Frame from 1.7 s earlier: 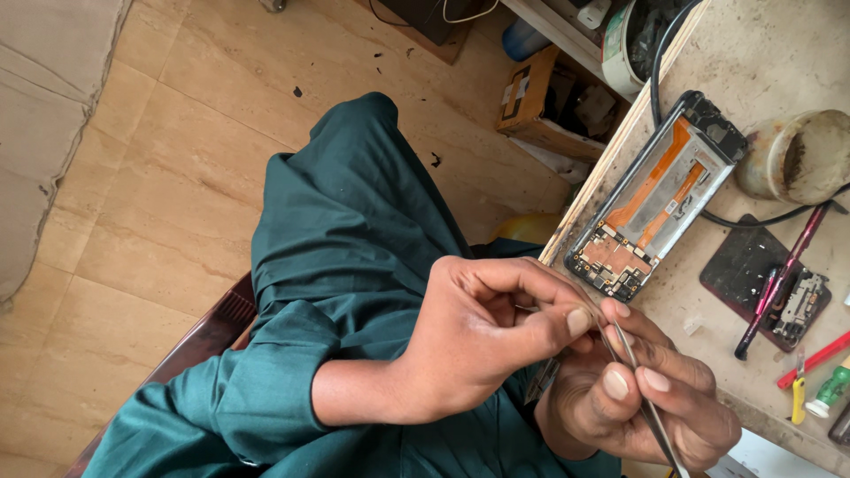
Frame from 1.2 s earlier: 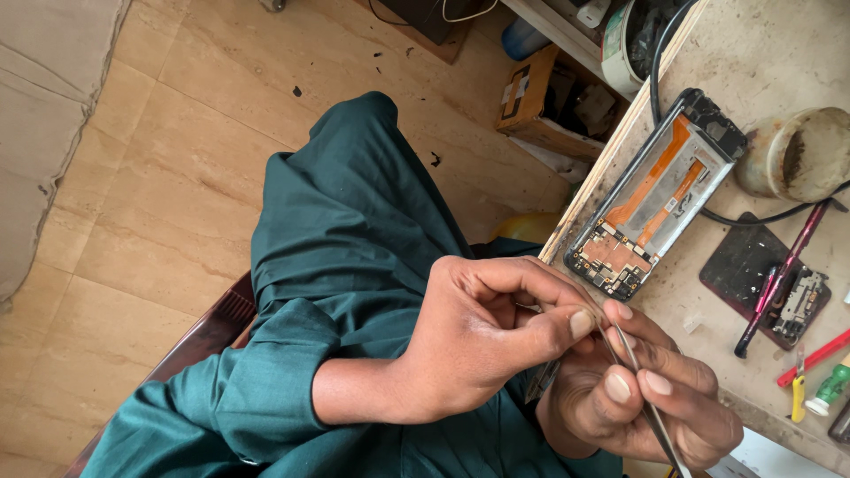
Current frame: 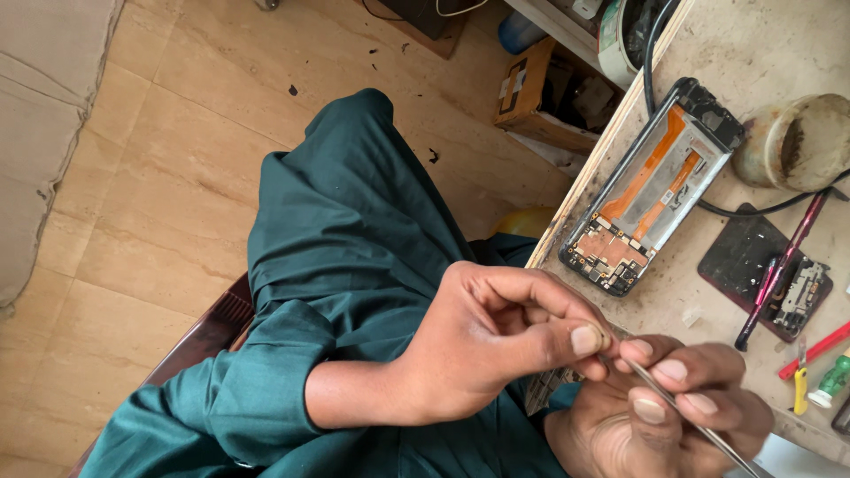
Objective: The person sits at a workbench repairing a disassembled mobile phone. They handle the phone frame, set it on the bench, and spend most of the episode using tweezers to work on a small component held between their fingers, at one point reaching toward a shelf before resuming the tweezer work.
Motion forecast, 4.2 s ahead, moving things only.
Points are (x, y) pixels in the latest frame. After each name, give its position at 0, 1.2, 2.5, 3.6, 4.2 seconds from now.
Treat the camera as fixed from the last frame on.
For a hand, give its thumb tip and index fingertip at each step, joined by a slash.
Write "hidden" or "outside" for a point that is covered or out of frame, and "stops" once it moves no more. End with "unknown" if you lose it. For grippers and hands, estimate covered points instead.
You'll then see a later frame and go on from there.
metal tweezers: (691, 417) (672, 411) (519, 236) (684, 389) (698, 387)
tiny phone component: (606, 341) (596, 334) (419, 202) (602, 312) (601, 317)
left hand: (576, 333)/(588, 338) (575, 341)/(586, 335) (564, 272)/(568, 274) (578, 322)/(588, 320) (581, 319)/(593, 318)
right hand: (657, 385)/(688, 404) (644, 373)/(661, 385) (590, 277)/(587, 255) (621, 350)/(627, 353) (623, 346)/(640, 350)

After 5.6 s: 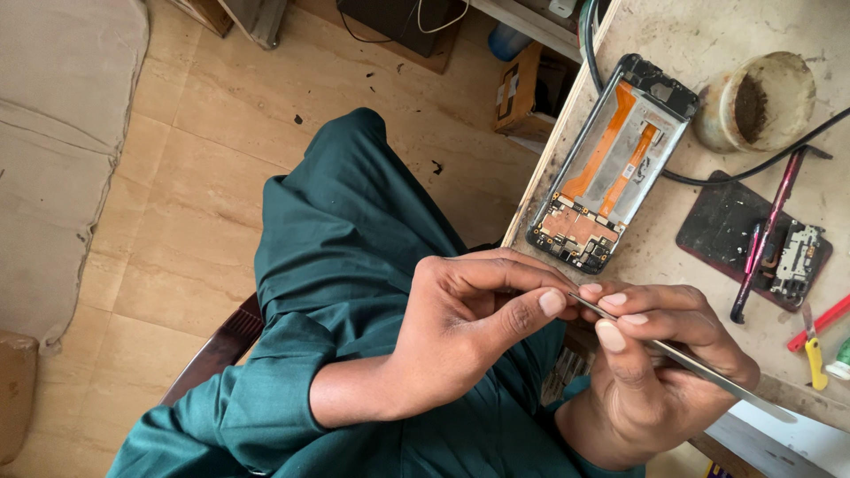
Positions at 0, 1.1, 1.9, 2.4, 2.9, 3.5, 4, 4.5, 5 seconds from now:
metal tweezers: (685, 362) (685, 363) (690, 366) (683, 378) (682, 379) (687, 377) (699, 379) (698, 363) (694, 366)
tiny phone component: (575, 297) (574, 298) (582, 302) (578, 304) (579, 307) (583, 307) (588, 311) (593, 315) (588, 320)
left hand: (548, 298)/(569, 296) (551, 306)/(573, 303) (555, 307)/(576, 301) (554, 308)/(578, 300) (558, 312)/(580, 303) (561, 317)/(576, 316) (558, 315)/(578, 307) (563, 319)/(584, 309) (561, 324)/(577, 310)
right hand: (614, 320)/(628, 321) (629, 332)/(649, 326) (646, 340)/(661, 329) (631, 340)/(653, 336) (633, 341)/(653, 339) (646, 347)/(666, 339) (690, 380)/(668, 347) (672, 348)/(649, 346) (668, 348)/(650, 344)

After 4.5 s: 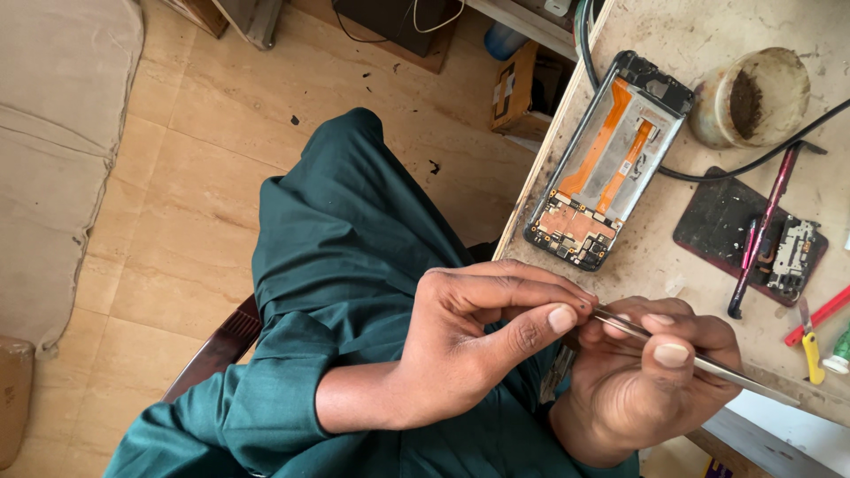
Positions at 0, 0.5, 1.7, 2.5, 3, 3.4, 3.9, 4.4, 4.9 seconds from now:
metal tweezers: (696, 358) (693, 362) (683, 371) (667, 383) (655, 397) (637, 413) (624, 400) (610, 400) (605, 394)
tiny phone component: (591, 312) (586, 318) (580, 319) (575, 319) (575, 322) hidden hidden hidden hidden
left hand: (562, 316)/(582, 307) (560, 321)/(576, 307) (561, 327)/(572, 317) (559, 324)/(564, 321) (556, 323)/(560, 327) (544, 330)/(555, 334) (523, 325)/(534, 334) (512, 324)/(524, 336) (509, 327)/(520, 330)
right hand: (670, 345)/(647, 343) (666, 345)/(648, 341) (656, 353)/(644, 342) (638, 368)/(646, 347) (630, 373)/(636, 352) (622, 409)/(629, 368) (589, 356)/(615, 349) (595, 370)/(611, 356) (594, 372)/(605, 352)

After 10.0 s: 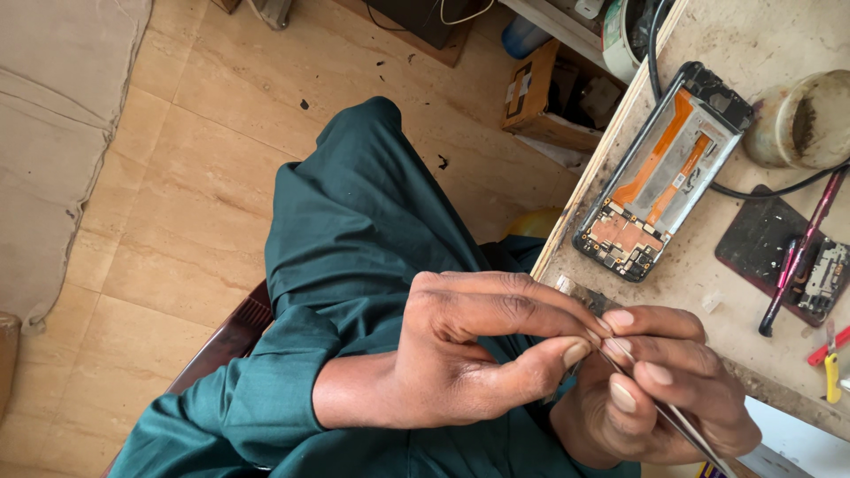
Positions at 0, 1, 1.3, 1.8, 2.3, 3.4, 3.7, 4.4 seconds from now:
left hand: (574, 349)/(585, 337) (580, 357)/(590, 350) (579, 358)/(591, 350) (577, 358)/(589, 350) (578, 357)/(584, 353) stops
right hand: (640, 379)/(662, 369) (630, 394)/(643, 378) (627, 389)/(644, 376) (612, 382)/(637, 373) (629, 392)/(651, 373) (635, 400)/(640, 378) (636, 402)/(646, 381) (630, 389)/(645, 376)

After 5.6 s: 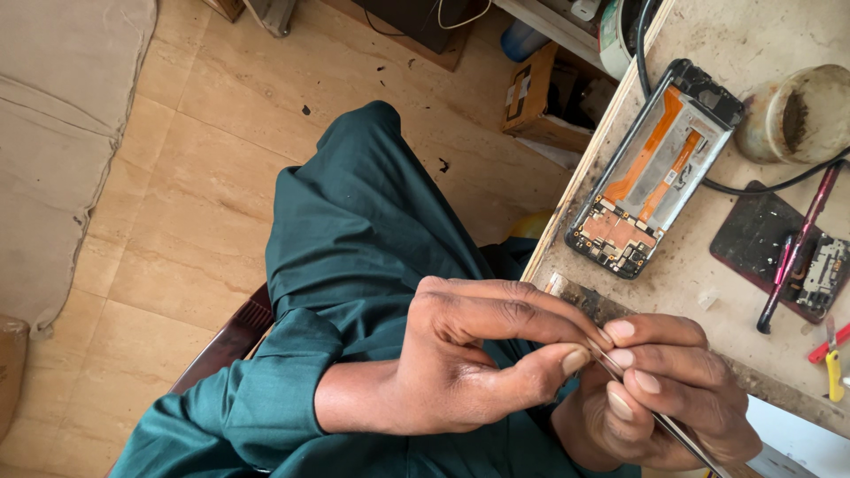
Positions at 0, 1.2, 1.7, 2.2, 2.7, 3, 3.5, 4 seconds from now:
metal tweezers: (661, 418) (666, 422) (675, 434) (691, 442) (692, 443) (696, 433) (714, 412) (713, 392)
left hand: (575, 358)/(577, 356) (574, 360)/(580, 357) (580, 368)/(586, 367) (586, 383)/(599, 372) (584, 387)/(596, 376) (582, 381)/(590, 367) (581, 364)/(585, 356) (578, 350)/(587, 352)
right hand: (633, 395)/(640, 373) (637, 396)/(643, 381) (645, 409)/(664, 396) (659, 427)/(669, 413) (657, 420)/(660, 409) (651, 412)/(653, 395) (652, 387)/(654, 370) (651, 370)/(649, 359)

